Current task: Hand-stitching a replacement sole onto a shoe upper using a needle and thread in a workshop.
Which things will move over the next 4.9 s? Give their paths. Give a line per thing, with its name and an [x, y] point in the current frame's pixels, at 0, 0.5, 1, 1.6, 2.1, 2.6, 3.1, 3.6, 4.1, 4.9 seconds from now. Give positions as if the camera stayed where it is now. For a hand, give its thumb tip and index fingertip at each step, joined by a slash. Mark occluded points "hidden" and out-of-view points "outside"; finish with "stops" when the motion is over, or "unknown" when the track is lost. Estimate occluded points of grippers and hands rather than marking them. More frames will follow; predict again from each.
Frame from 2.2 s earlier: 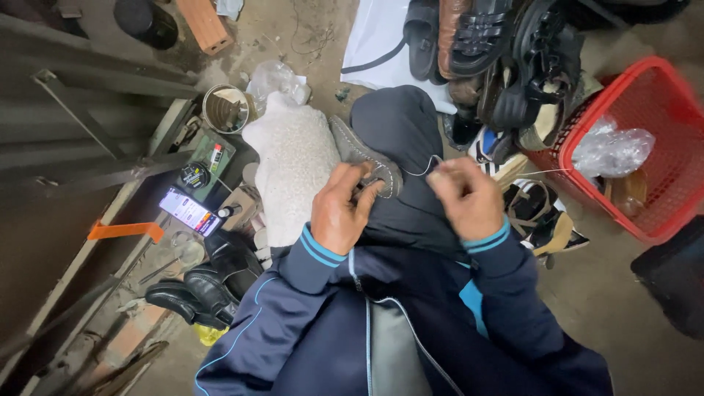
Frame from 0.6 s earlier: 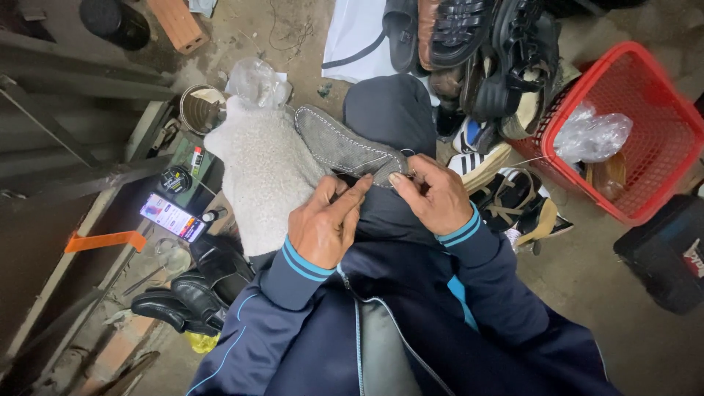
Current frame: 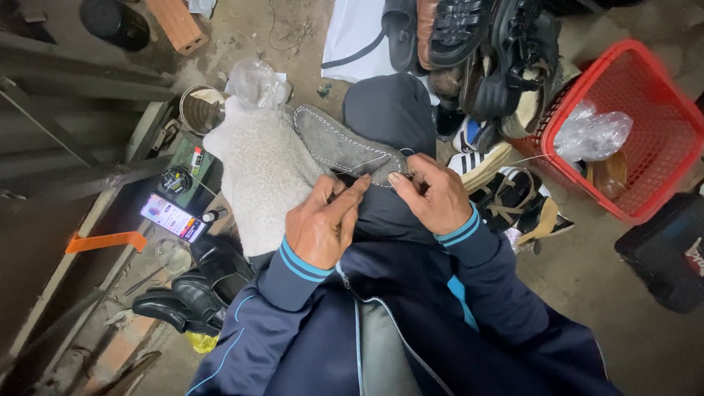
grey sandal sole with white stitching: [350, 147] [346, 154] [343, 153] [329, 161] stops
stitching awl with wooden handle: [366, 178] hidden hidden [322, 190] [328, 190] [324, 195] [317, 200] [310, 205] [304, 249] [320, 199]
white sewing thread: [406, 151] [406, 151] [406, 151] [341, 189] [327, 189] [332, 197] [327, 207] [342, 208] [328, 203] [364, 189]
left hand: [353, 197]/[369, 182] [325, 208]/[347, 189] [330, 195]/[350, 186] [324, 194]/[323, 193] [325, 192]/[323, 201] [333, 196]/[323, 196] [304, 208]/[272, 225] [321, 205]/[313, 194] [331, 233]/[312, 254] [328, 198]/[328, 191]
right hand: [393, 173]/[410, 186] [366, 191]/[386, 195] [357, 196]/[373, 184] [359, 189]/[357, 182] [366, 182]/[356, 170] [371, 199]/[358, 171] [371, 201]/[356, 201] [375, 214]/[373, 216] [339, 211]/[359, 206] [405, 193]/[405, 177]

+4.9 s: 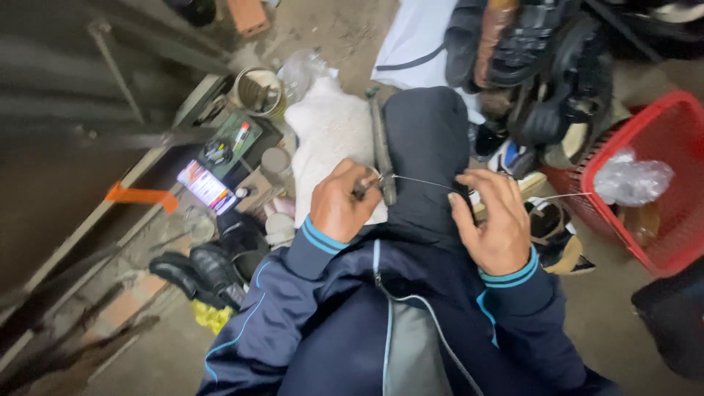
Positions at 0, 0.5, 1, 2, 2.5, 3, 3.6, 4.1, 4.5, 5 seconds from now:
grey sandal sole with white stitching: [382, 152] [382, 152] [382, 152] [422, 161] [425, 170] [445, 179] [475, 139] [496, 132] [490, 130] [475, 129]
stitching awl with wooden handle: [364, 188] [260, 196] [357, 197] hidden hidden hidden hidden hidden hidden hidden
white sewing thread: [419, 180] [407, 175] [397, 182] [488, 145] stops
left hand: [372, 189]/[373, 182] [265, 204]/[269, 215] [362, 198]/[369, 183] [336, 194]/[345, 181] [265, 239]/[267, 229] [270, 236]/[273, 226] [232, 218]/[233, 199] [218, 201]/[195, 178] [217, 200]/[193, 177] [238, 192]/[229, 172]
right hand: [453, 194]/[456, 178] [443, 179]/[448, 195] [422, 198]/[413, 209] [463, 197]/[484, 224] [478, 207]/[486, 228] [490, 215]/[498, 229] [530, 175]/[538, 192] [554, 166]/[552, 192] [548, 160]/[546, 191] [530, 161]/[536, 187]

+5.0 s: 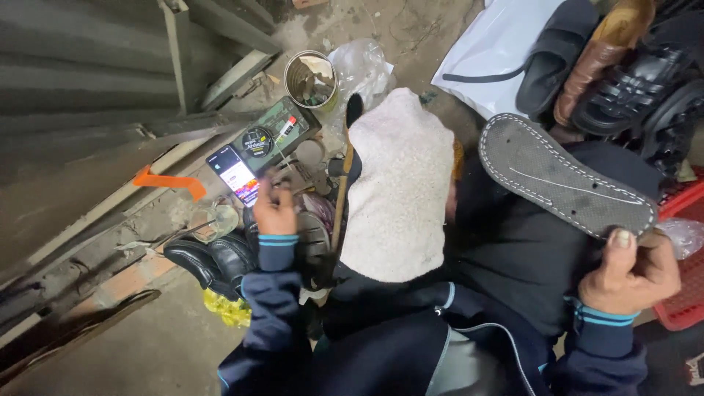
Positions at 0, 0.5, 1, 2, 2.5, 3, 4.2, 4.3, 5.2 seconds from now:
grey sandal sole with white stitching: [564, 179] [578, 238] [532, 216] [523, 210] [525, 211] [535, 211] [490, 212] stops
stitching awl with wooden handle: hidden [407, 233] [478, 235] [619, 251] [617, 252] hidden hidden [502, 217] [442, 224]
white sewing thread: [572, 188] [572, 188] [572, 188] [572, 188] [572, 188] hidden [522, 210] [517, 211] [480, 214]
left hand: [282, 193]/[274, 168] [427, 226]/[425, 193] [497, 232]/[497, 200] [587, 269]/[616, 259] [582, 270]/[613, 262] [535, 255]/[571, 248] [484, 225]/[498, 215] [502, 224]/[499, 222] [471, 226]/[428, 218]
right hand: [625, 232]/[621, 257] [660, 283]/[645, 299] [602, 249]/[586, 255] [592, 258]/[579, 264] [593, 258]/[578, 261] [556, 250]/[571, 268] [611, 220]/[627, 212] [565, 223]/[583, 207] [545, 238]/[553, 205]

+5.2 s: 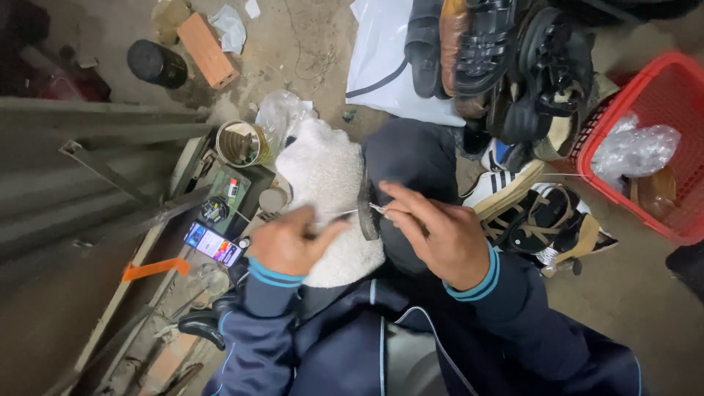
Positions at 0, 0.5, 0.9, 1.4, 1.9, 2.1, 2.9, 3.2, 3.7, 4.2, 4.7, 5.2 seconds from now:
grey sandal sole with white stitching: [366, 201] [366, 201] [366, 201] [366, 201] [366, 201] [366, 201] [393, 204] [393, 202] [397, 203] [386, 202] [369, 201] [369, 201]
stitching awl with wooden handle: [324, 232] [309, 242] [328, 237] [305, 297] [351, 225] [354, 225] [370, 225] [375, 219] [382, 209] [352, 236] [265, 255] [326, 236]
white sewing thread: [376, 208] [397, 215] [407, 207] [388, 221] [392, 208] [354, 214] [380, 215] [380, 209] [389, 205] [370, 207] [382, 206] [378, 198]
left hand: [346, 225]/[314, 230] [326, 238]/[317, 257] [345, 231]/[342, 219] [331, 274]/[313, 298] [357, 221]/[354, 205] [354, 219]/[359, 210] [377, 220]/[378, 219] [373, 218]/[378, 208] [385, 206]/[390, 194] [368, 227]/[368, 225] [281, 241]/[285, 237] [339, 223]/[343, 210]
right hand: [391, 215]/[383, 186] [434, 231]/[420, 216] [493, 223]/[496, 228] [468, 210]/[484, 245] [470, 212]/[478, 187] [369, 264]/[377, 197] [397, 248]/[398, 191] [397, 241]/[400, 187] [402, 242]/[404, 187] [393, 237]/[391, 184] [439, 214]/[420, 204] [405, 200]/[406, 171]

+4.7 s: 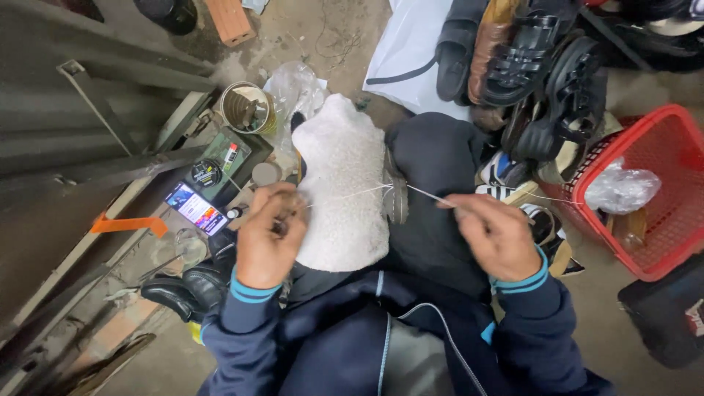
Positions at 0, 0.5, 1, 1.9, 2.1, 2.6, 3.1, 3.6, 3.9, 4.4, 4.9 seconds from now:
grey sandal sole with white stitching: [396, 189] [396, 189] [396, 189] [418, 184] [421, 183] [430, 184] [425, 182] [423, 193] [412, 192] [403, 196] [403, 196]
stitching awl with wooden handle: [282, 223] [350, 213] [365, 213] [391, 193] [399, 187] [468, 194] [473, 191] [408, 191] hidden hidden hidden
white sewing thread: [419, 191] [421, 182] [422, 190] hidden hidden [487, 184] [487, 184] [476, 182] [470, 180] [459, 177] [452, 192]
left hand: [301, 211]/[305, 207] [366, 202]/[374, 189] [374, 213]/[390, 193] [348, 203]/[361, 182] [386, 215]/[397, 180] [441, 218]/[463, 196] [451, 213]/[470, 200] [376, 209]/[402, 199] [386, 190]/[407, 188] [379, 193]/[394, 183] [399, 189]/[389, 196]
right hand: [464, 211]/[445, 198] [439, 190]/[448, 161] [433, 221]/[423, 202] [454, 202]/[476, 226] [457, 201]/[473, 221] [471, 201]/[490, 223] [466, 201]/[474, 217] [415, 205]/[437, 216] [407, 206]/[424, 210] [481, 173]/[486, 162] [453, 207]/[439, 200]

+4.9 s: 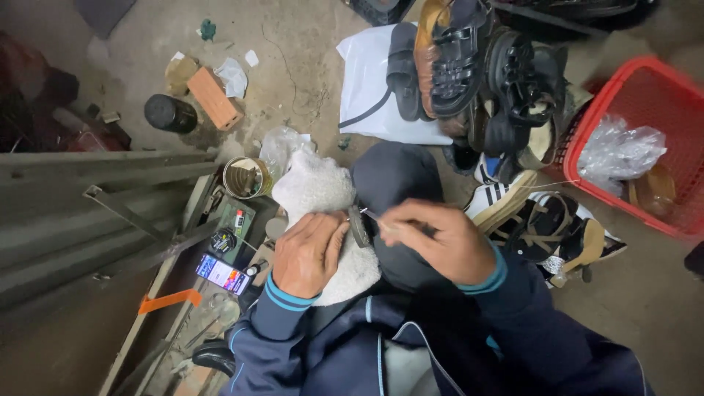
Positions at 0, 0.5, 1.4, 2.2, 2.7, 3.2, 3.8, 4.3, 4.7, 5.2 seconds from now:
grey sandal sole with white stitching: [359, 224] [359, 224] [352, 227] [364, 222] [354, 226] [354, 226] [368, 222] [386, 221] [397, 213] [394, 208]
stitching awl with wooden handle: hidden hidden [329, 245] [342, 226] [267, 276] [328, 250] [346, 255] [366, 233] [383, 214] [400, 204]
white sewing thread: [372, 216] [365, 217] [335, 225] [335, 218] [372, 218] [346, 233] [370, 245] [388, 206] stops
left hand: [347, 221]/[345, 228] [321, 237]/[292, 248] [345, 237]/[346, 236] [351, 219]/[351, 221] [288, 264]/[288, 259] [341, 243]/[345, 235] [356, 236]/[363, 230] [327, 236]/[333, 216] [367, 238]/[380, 207] [391, 229]/[403, 209]
right hand: [393, 226]/[378, 223] [382, 218]/[371, 193] [354, 250]/[346, 209] [374, 242]/[370, 197] [440, 192]/[451, 188] [372, 228]/[375, 230] [369, 245]/[395, 241] [412, 222]/[438, 239] [420, 211]/[442, 227] [422, 207]/[442, 227]

